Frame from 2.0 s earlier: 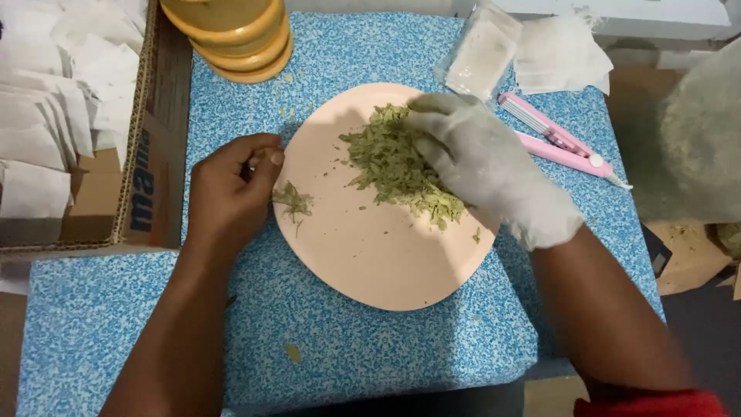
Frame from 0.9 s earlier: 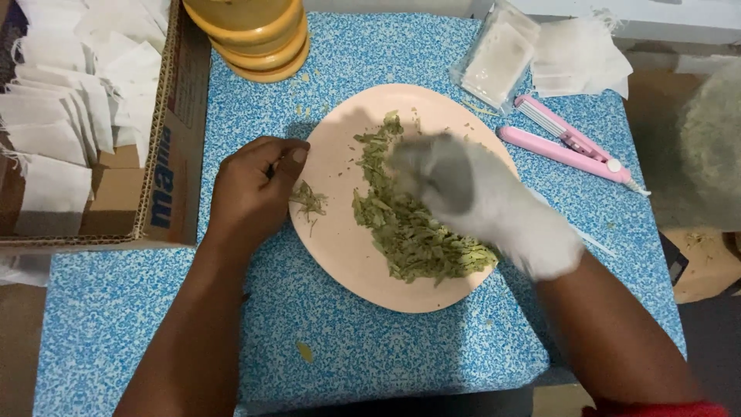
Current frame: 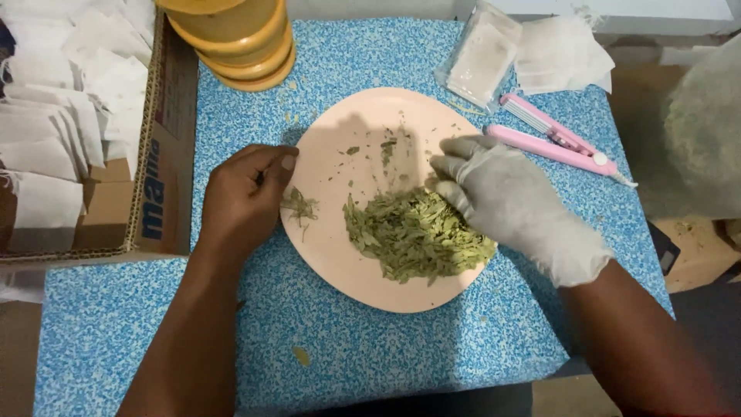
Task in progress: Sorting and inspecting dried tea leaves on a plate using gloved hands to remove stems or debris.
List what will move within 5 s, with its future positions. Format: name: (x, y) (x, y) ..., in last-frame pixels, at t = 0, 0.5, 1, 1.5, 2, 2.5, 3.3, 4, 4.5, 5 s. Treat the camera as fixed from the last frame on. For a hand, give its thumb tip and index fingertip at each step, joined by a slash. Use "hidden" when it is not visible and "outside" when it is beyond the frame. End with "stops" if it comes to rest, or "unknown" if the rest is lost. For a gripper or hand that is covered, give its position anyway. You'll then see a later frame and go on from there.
pale pink plate: (395, 199) (395, 199) (395, 199) (395, 199) (395, 199) (396, 196) (409, 197) (408, 196) (401, 201) (375, 214)
pile of dried green tea leaves: (417, 234) (414, 233) (413, 233) (411, 238) (409, 239) (410, 237) (394, 243) (397, 229) (389, 232) (351, 246)
left hand: (282, 152)/(298, 151) (287, 160)/(298, 151) (285, 161)/(297, 149) (283, 152)/(289, 144) (280, 161)/(289, 149) (277, 159)/(286, 154) (297, 188)/(283, 167) (304, 200)/(289, 177) (293, 202)/(278, 180) (260, 172)/(258, 143)
right hand: (435, 184)/(433, 165) (472, 222)/(455, 193) (459, 255)/(461, 216) (472, 179)/(456, 162) (482, 229)/(453, 202) (455, 272)/(441, 247) (418, 287)/(404, 257) (386, 288)/(365, 271) (370, 305)/(360, 295) (405, 225)/(393, 205)

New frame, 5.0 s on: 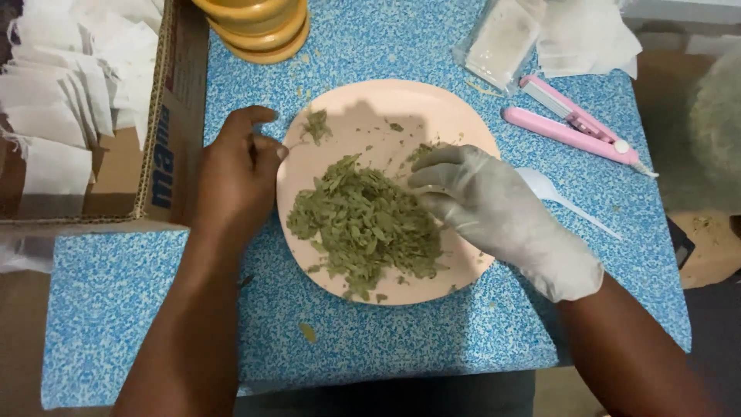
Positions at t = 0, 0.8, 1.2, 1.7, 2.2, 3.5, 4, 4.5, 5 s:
pale pink plate: (390, 191) (399, 175) (399, 174) (396, 175) (397, 175) (403, 175) stops
pile of dried green tea leaves: (364, 224) (356, 198) (356, 197) (358, 198) (355, 196) (355, 194) (358, 195) stops
left hand: (274, 143)/(272, 113) (276, 132)/(265, 104) (282, 133)/(282, 116) (276, 131)/(278, 116) (280, 128)/(286, 115) (288, 135)/(300, 107) (288, 133)/(300, 105) (293, 131)/(305, 110) (293, 134)/(304, 116)
right hand: (420, 205)/(408, 184) (397, 207)/(388, 182) (396, 202)/(383, 184) (402, 186)/(392, 174) (394, 202)/(388, 179) (388, 200)/(381, 172) (394, 198)/(386, 182) (410, 182)/(388, 179) (422, 202)/(400, 203)

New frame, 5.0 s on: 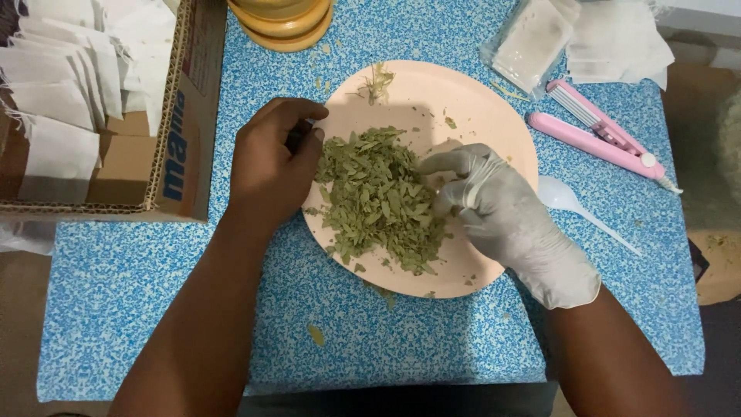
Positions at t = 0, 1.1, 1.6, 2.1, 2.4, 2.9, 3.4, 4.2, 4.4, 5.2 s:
pile of dried green tea leaves: (380, 198) (386, 197) (386, 198) (389, 197) (391, 198) (393, 198) (389, 199) (387, 199) (392, 199) (396, 199)
left hand: (310, 131)/(322, 112) (328, 135)/(338, 117) (332, 139)/(341, 123) (332, 140)/(343, 122) (332, 139)/(342, 120) (331, 139)/(344, 123) (332, 139)/(345, 122) (374, 183)/(378, 174) (365, 181)/(375, 174) (358, 172)/(360, 171)
right hand: (441, 209)/(418, 209) (448, 206)/(428, 162) (431, 227)/(423, 144) (440, 214)/(431, 228) (454, 198)/(422, 178) (473, 203)/(451, 178) (463, 222)/(447, 219) (416, 219)/(404, 204) (443, 192)/(427, 188) (454, 186)/(436, 168)

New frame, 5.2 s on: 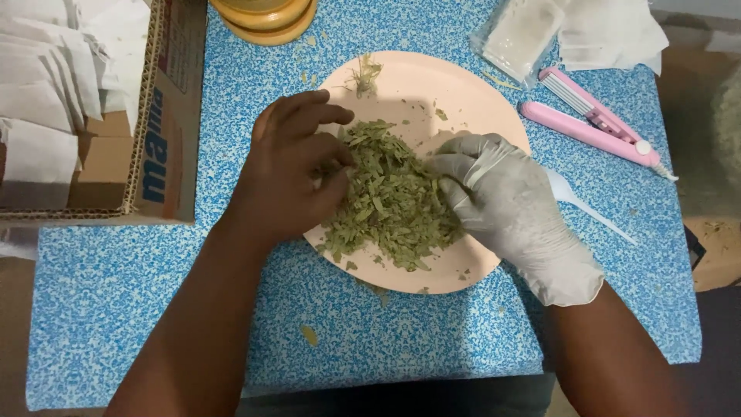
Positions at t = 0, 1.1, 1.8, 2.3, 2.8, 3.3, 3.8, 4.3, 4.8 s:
pile of dried green tea leaves: (386, 196) (384, 195) (384, 196) (388, 196) (381, 195) (366, 193) stops
left hand: (345, 170)/(347, 169) (336, 145)/(340, 124) (330, 143)/(334, 120) (341, 149)/(346, 134) (318, 127)/(323, 109) (313, 128)/(319, 101) stops
right hand: (445, 181)/(426, 163) (450, 185)/(433, 172) (450, 187)/(425, 173) (456, 170)/(444, 158) (429, 202)/(420, 188) (389, 221)/(369, 198) (386, 224)/(378, 210) (362, 223)/(354, 216) (396, 208)/(366, 204)

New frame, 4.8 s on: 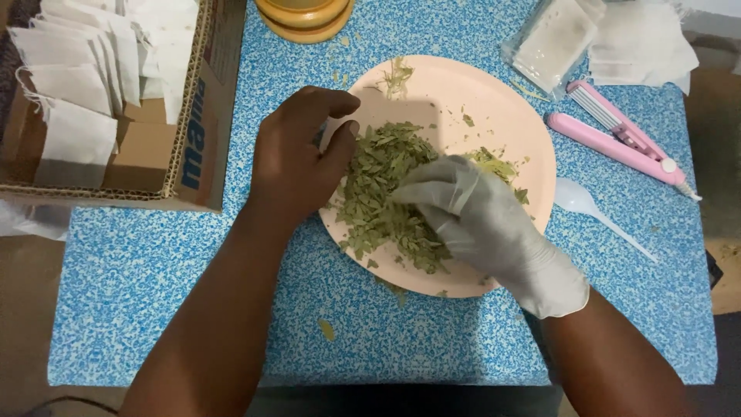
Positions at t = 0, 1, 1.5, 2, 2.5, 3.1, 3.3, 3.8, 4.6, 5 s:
pile of dried green tea leaves: (395, 195) (413, 196) (403, 197) (400, 196) (396, 194) (392, 193) (391, 194) (390, 193) (405, 199) (406, 198)
left hand: (349, 124)/(354, 101) (348, 124)/(355, 100) (350, 122)/(355, 98) (349, 122)/(355, 101) (350, 122)/(356, 102) (349, 122)/(354, 101) (348, 124)/(353, 101) (350, 122)/(356, 100) (399, 203)/(412, 185) (414, 207)/(420, 202)
right hand: (422, 208)/(393, 202) (506, 209)/(489, 181) (480, 181)/(462, 166) (440, 200)/(414, 176) (436, 229)/(418, 217) (428, 240)/(417, 217) (427, 237)/(422, 208) (417, 229)/(414, 211) (431, 217)/(419, 209) (429, 218)/(419, 207)

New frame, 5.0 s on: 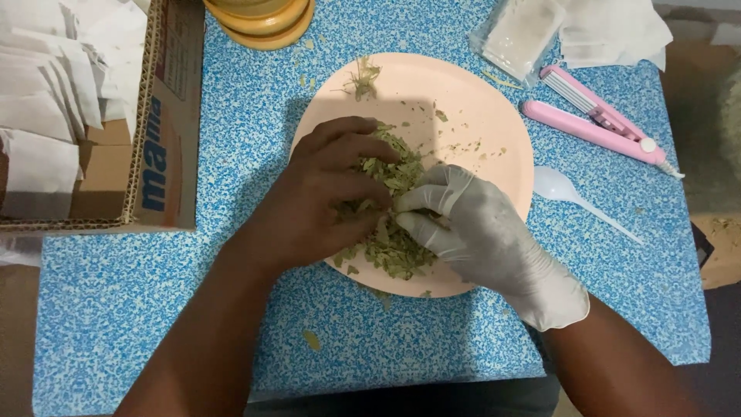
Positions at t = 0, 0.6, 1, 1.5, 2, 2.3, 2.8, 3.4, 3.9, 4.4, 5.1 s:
left hand: (387, 211)/(391, 207) (375, 201)/(379, 195) (371, 191)/(373, 160) (318, 134)/(319, 110) (316, 135)/(317, 112) (322, 134)/(322, 113) stops
right hand: (405, 221)/(395, 210) (410, 211)/(407, 185) (408, 199)/(402, 191) (413, 62)/(407, 72) (406, 60)/(395, 46) (422, 203)/(409, 186) (406, 221)/(395, 187) (426, 204)/(407, 187) (431, 202)/(421, 184) (434, 209)/(423, 189) (445, 219)/(446, 230)

